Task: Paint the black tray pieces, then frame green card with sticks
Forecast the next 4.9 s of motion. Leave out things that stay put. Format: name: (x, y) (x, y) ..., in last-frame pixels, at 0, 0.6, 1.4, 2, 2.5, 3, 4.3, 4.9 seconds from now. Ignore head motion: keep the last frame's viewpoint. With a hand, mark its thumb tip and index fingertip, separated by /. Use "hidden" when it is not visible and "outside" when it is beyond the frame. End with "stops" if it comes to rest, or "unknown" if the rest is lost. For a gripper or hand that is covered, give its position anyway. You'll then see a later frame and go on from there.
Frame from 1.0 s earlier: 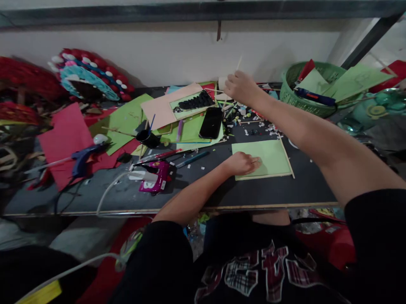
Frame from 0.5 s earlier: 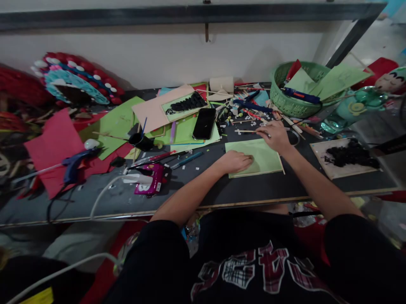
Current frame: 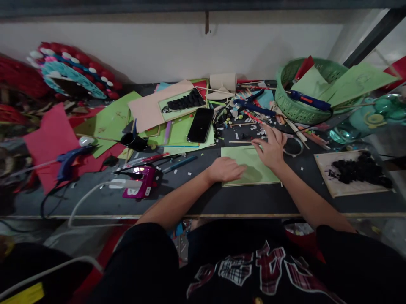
thin wooden stick: (246, 142) (240, 144) (239, 148) (244, 140) (249, 142) (250, 148) (252, 148) (245, 149)
left hand: (244, 169)/(244, 167) (245, 174)/(236, 173) (239, 153)/(240, 148) (228, 142)/(229, 142) (231, 145)/(231, 145) (233, 147)/(234, 149) (236, 151)/(236, 148) (224, 154)/(223, 140)
right hand: (254, 142)/(254, 142) (246, 145)/(245, 147) (248, 146)/(247, 147) (271, 146)/(275, 147) (274, 151)/(276, 152) (285, 137)/(281, 137) (270, 147)/(268, 146) (266, 147)/(264, 146)

